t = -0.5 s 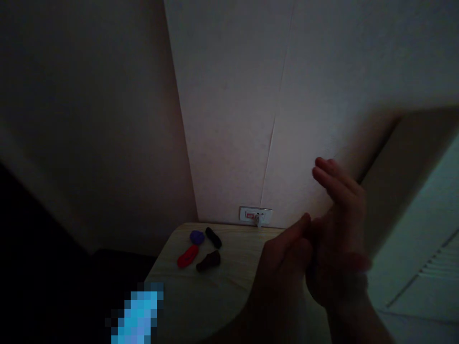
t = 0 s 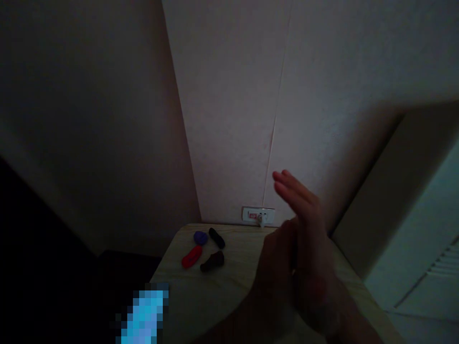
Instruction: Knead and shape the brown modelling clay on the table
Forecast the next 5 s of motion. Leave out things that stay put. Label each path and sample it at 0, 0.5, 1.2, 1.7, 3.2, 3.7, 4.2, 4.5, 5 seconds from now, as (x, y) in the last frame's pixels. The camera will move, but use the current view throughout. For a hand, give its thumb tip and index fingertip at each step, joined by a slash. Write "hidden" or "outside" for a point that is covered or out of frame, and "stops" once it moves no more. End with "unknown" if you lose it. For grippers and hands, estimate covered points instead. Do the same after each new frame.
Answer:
brown modelling clay ball: hidden hidden (263, 233) hidden hidden (260, 249) (271, 251) (278, 251) (289, 252)
left hand: (303, 222)/(317, 220) (252, 203)/(262, 190) (243, 199)/(277, 192) unknown
right hand: (302, 273)/(272, 184) (210, 315)/(216, 215) (255, 253)/(250, 189) (315, 274)/(283, 181) (249, 256)/(238, 209) (254, 276)/(242, 198) (318, 276)/(282, 182) (241, 285)/(232, 202) (300, 241)/(275, 178)

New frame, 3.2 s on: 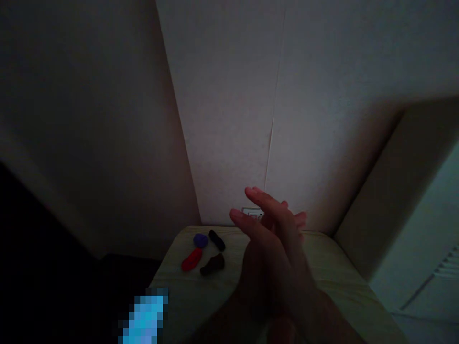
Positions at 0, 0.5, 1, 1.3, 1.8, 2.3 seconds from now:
brown modelling clay ball: hidden (258, 253) (270, 254) (277, 255) (288, 256) hidden
left hand: (290, 221)/(324, 208) (240, 206)/(274, 201) (325, 230)/(344, 240) (250, 208)/(274, 199) (287, 220)/(313, 229) (284, 214)/(304, 203)
right hand: (247, 259)/(234, 211) (251, 282)/(239, 200) (318, 282)/(278, 182) (238, 291)/(229, 204) (299, 244)/(273, 178) (284, 277)/(254, 189)

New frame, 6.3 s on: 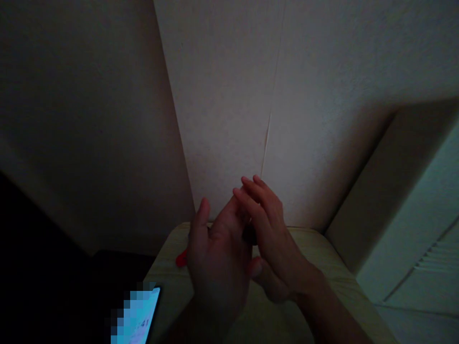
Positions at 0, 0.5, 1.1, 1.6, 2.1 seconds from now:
brown modelling clay ball: (250, 234) (287, 241) (268, 238) (248, 235) hidden
left hand: (211, 192)/(258, 181) (269, 211)/(298, 204) (271, 218)/(277, 195) (224, 196)/(265, 187) (292, 213)/(322, 214)

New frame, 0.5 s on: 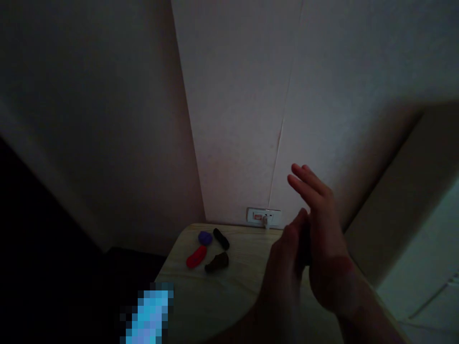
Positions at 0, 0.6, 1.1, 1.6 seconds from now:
brown modelling clay ball: (304, 248) (285, 245) (265, 240) hidden
left hand: (285, 216)/(314, 210) (287, 224)/(292, 200) (239, 200)/(281, 191) (310, 218)/(340, 220)

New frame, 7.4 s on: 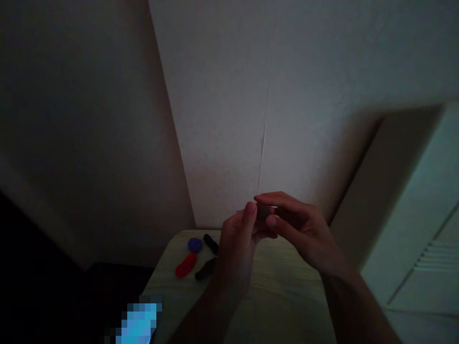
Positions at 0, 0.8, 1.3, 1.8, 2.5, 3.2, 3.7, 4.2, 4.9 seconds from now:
left hand: (254, 200)/(272, 211) (260, 205)/(264, 204) (265, 208)/(261, 206) (261, 207)/(260, 206) (263, 206)/(261, 203) (263, 207)/(257, 198) (264, 209)/(257, 193) (266, 209)/(260, 199) (261, 206)/(258, 195)
right hand: (268, 219)/(259, 202) (261, 220)/(261, 200) (259, 217)/(260, 198) (257, 219)/(262, 201) (258, 217)/(257, 204) (261, 216)/(257, 199) stops

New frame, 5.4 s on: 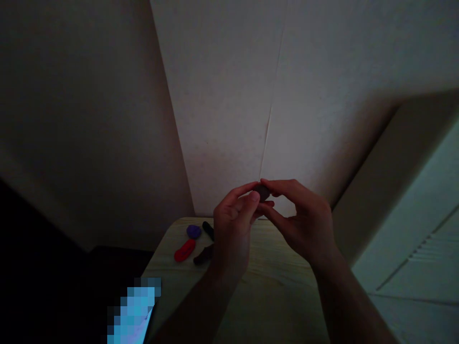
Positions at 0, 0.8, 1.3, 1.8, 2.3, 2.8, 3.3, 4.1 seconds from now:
brown modelling clay ball: (261, 192) (265, 194) (267, 193) (269, 192) (265, 189) (258, 189) (250, 202) (238, 239)
left hand: (260, 191)/(260, 185) (260, 193)/(265, 185) (265, 194)/(266, 185) (268, 194)/(266, 182) (262, 193)/(256, 182) (263, 197)/(250, 185) (231, 187)/(245, 181) (222, 191)/(253, 178)
right hand: (260, 203)/(260, 183) (261, 207)/(264, 182) (267, 202)/(266, 184) (278, 194)/(269, 184) (266, 197)/(266, 180) (262, 199)/(261, 181) (251, 212)/(247, 198) (234, 264)/(233, 186)

